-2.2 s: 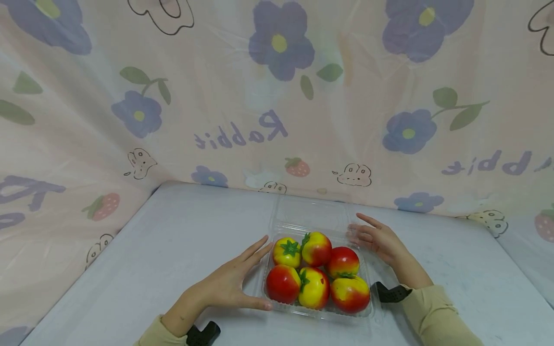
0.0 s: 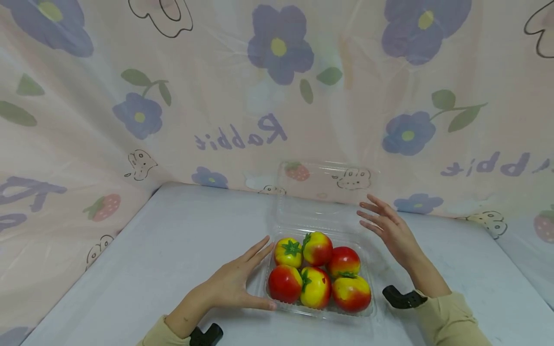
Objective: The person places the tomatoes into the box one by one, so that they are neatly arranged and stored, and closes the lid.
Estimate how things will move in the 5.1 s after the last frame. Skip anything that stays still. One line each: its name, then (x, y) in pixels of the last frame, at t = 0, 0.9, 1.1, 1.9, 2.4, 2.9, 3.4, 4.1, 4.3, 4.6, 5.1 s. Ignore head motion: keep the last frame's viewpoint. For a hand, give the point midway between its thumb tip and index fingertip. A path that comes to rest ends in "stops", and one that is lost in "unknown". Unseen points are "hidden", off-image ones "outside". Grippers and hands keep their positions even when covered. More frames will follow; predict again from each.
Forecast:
clear plastic clamshell box lid: (323, 196) (330, 206) (333, 214) (332, 233) (331, 240) (331, 244) (330, 246) (327, 251) (326, 254) (324, 261) (322, 264)
left hand: (279, 275) (279, 274) (279, 274) (279, 273) (277, 270) (272, 254) (269, 240) (277, 246) (278, 249) (279, 252) (279, 256)
right hand: (373, 204) (383, 207) (388, 210) (381, 225) (381, 230) (381, 233) (381, 236) (380, 246) (379, 249) (378, 254) (374, 263)

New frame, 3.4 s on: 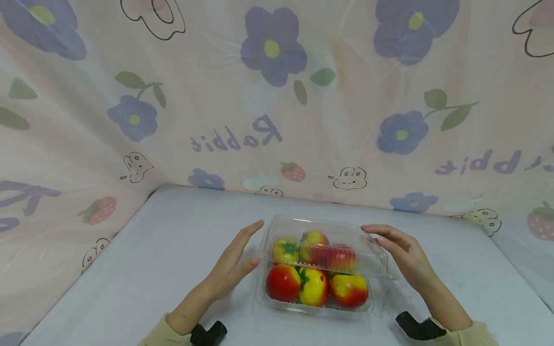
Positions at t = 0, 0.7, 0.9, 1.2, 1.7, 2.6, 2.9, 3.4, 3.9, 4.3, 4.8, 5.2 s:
clear plastic clamshell box lid: (325, 245) (323, 251) (321, 254) (319, 260) (318, 264) stops
left hand: (265, 241) (273, 247) (274, 249) (275, 252) (275, 256) (274, 270) (272, 270) stops
right hand: (376, 235) (375, 244) (375, 248) (373, 253) (370, 261) (370, 264) (372, 265) (374, 270) (377, 280) stops

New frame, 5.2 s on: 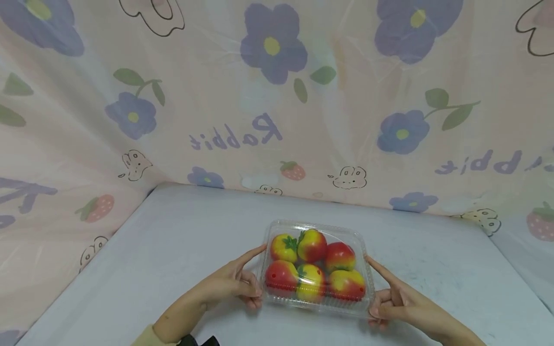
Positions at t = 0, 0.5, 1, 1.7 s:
left hand: (267, 270) (268, 270) (267, 269) (257, 257)

